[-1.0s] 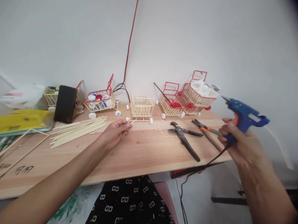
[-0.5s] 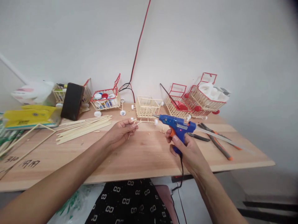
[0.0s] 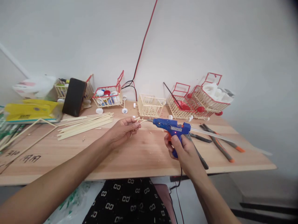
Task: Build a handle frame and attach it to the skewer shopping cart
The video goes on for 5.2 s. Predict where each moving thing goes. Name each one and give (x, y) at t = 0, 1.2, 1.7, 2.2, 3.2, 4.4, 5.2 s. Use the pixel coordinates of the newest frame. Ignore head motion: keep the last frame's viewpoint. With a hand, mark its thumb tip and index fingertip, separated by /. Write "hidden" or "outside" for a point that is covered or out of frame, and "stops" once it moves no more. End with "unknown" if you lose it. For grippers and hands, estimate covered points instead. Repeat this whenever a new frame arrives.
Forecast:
blue hot glue gun: (173, 128) (172, 128) (181, 123) (203, 132) (229, 143) stops
wooden skewer handle frame: (132, 131) (132, 131) (131, 131) (132, 131) (133, 131) (135, 127) (132, 124)
short wooden skewer piece: (142, 121) (142, 121) (141, 121) (141, 121) (141, 121) (144, 118) (147, 125)
left hand: (142, 124)/(140, 124) (142, 124)/(140, 124) (141, 124)/(140, 123) (141, 124)/(140, 122) (142, 124)/(141, 122) (141, 122)/(141, 122) (138, 118)/(136, 123)
right hand: (171, 136)/(167, 141) (171, 136)/(168, 142) (178, 132)/(169, 133) unknown

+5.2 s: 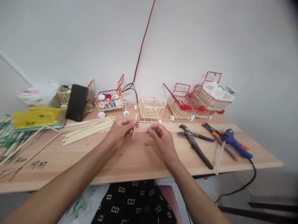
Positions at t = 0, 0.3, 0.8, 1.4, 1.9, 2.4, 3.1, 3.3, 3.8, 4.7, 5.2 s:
short wooden skewer piece: (149, 127) (150, 128) (145, 132) (138, 136) (137, 136) (137, 137) stops
right hand: (149, 130)/(150, 130) (150, 130)/(150, 131) (149, 133)/(148, 134) (143, 137)/(143, 139) (142, 137)/(141, 139) (142, 137)/(141, 139) (142, 138)/(141, 140) stops

